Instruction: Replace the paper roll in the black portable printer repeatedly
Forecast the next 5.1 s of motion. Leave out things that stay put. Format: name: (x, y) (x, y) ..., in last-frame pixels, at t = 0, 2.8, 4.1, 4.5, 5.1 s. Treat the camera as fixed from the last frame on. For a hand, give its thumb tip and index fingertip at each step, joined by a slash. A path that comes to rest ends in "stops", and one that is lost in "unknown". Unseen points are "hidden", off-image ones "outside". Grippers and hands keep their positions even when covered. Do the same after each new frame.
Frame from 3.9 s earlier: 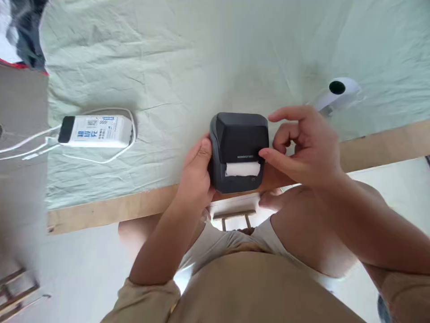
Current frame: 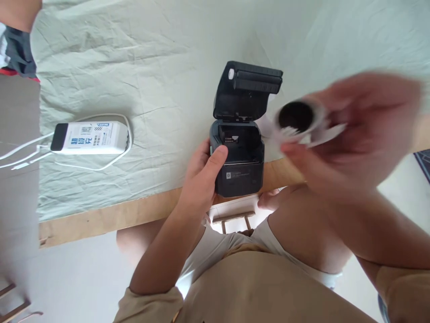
thin paper roll with wide black core: hidden (249, 180) (240, 158) (337, 93) (325, 101)
left hand: (228, 136)/(230, 145) (247, 150)/(230, 136) (209, 134)/(226, 146) (224, 136)/(225, 141) (220, 135)/(224, 137)

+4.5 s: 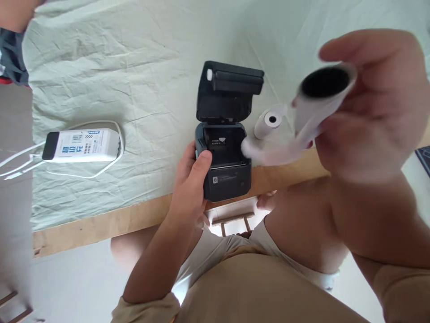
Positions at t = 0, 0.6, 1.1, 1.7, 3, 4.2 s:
white paper roll with small core: (268, 124) (268, 124) (268, 124) (269, 124) (270, 125) (224, 158)
right hand: (295, 130)/(299, 81) (295, 114)/(309, 98) (300, 114)/(308, 86) (262, 134)/(268, 116) (262, 139)/(257, 112) (231, 175)/(237, 178)

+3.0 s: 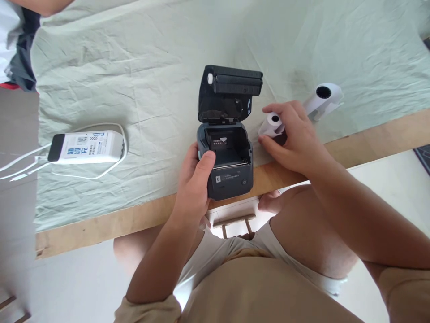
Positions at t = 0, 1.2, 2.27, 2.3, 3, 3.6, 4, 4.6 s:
white paper roll with small core: (271, 126) (227, 157) (233, 175) (233, 175) (233, 175) (233, 157) (240, 155) (268, 124)
left hand: (211, 143)/(216, 143) (216, 148)/(214, 145) (221, 145)/(219, 142) (219, 145)/(219, 140) (206, 141)/(209, 154) (205, 138)/(216, 150) (217, 145)/(222, 149) (216, 143)/(220, 149)
right hand: (262, 139)/(258, 113) (233, 173)/(239, 176) (237, 158)/(230, 127) (237, 158)/(230, 127) (240, 164)/(240, 134) (244, 140)/(242, 143) (252, 153)/(239, 129) (257, 138)/(256, 121)

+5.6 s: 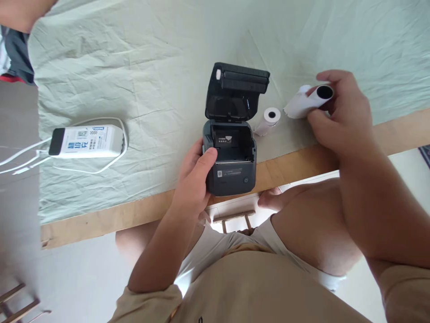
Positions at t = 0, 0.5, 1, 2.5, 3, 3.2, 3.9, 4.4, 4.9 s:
thin paper roll with wide black core: (309, 101) (311, 98) (331, 95) (231, 160) (233, 170) (233, 170) (233, 170) (233, 170) (237, 152)
left hand: (218, 138)/(220, 145) (221, 138)/(220, 144) (218, 139)/(221, 143) (230, 156)/(210, 128) (235, 160)/(208, 128) (231, 158)/(213, 131) (194, 137)/(211, 150) (202, 136)/(214, 151) (205, 129)/(217, 145)
right hand: (306, 118)/(310, 78) (295, 117)/(307, 77) (293, 114)/(324, 55) (232, 183)/(238, 184) (265, 148)/(273, 129) (245, 156)/(270, 158) (242, 164)/(267, 158) (261, 135)/(288, 148) (247, 155)/(233, 141)

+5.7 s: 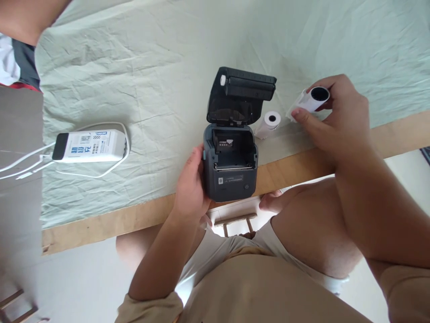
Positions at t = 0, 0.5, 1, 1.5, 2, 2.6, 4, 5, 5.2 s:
white paper roll with small core: (268, 124) (268, 124) (268, 125) (234, 146) (231, 159) (238, 180) (238, 180) (292, 109) (276, 119)
left hand: (206, 133)/(220, 149) (204, 133)/(222, 149) (217, 142)/(223, 148) (226, 149)/(224, 148) (233, 159)/(209, 131) (238, 175)/(207, 129) (210, 141)/(216, 149) (211, 140)/(219, 145) (209, 139)/(220, 144)
right hand: (287, 116)/(302, 98) (271, 131)/(275, 109) (266, 135)/(256, 109) (241, 147)/(241, 152) (241, 178)/(245, 186) (278, 136)/(270, 99) (244, 164)/(244, 140) (269, 119)/(271, 111) (257, 131)/(260, 118)

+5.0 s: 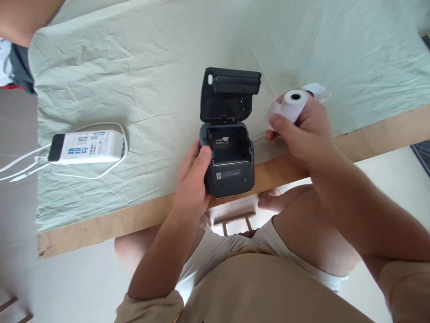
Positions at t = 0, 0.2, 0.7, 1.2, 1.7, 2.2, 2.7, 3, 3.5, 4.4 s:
white paper roll with small core: (289, 108) (274, 118) (261, 121) stops
thin paper roll with wide black core: (313, 93) (313, 93) (301, 101) (303, 103) (304, 102) (264, 142) (231, 145) (233, 159) (233, 163) (233, 163)
left hand: (210, 138)/(218, 144) (208, 137)/(219, 143) (213, 136)/(220, 142) (213, 136)/(221, 143) (214, 135)/(221, 145) (210, 138)/(220, 141) (211, 141)/(219, 144) (214, 139)/(220, 147) (236, 163)/(219, 141) (228, 149)/(221, 140)
right hand: (267, 117)/(269, 109) (255, 129)/(258, 117) (288, 110)/(297, 75) (286, 112)/(297, 94) (286, 112)/(294, 101) (261, 143)/(259, 127) (241, 141)/(231, 150) (237, 158)/(235, 169) (264, 138)/(264, 110) (239, 159)/(271, 161)

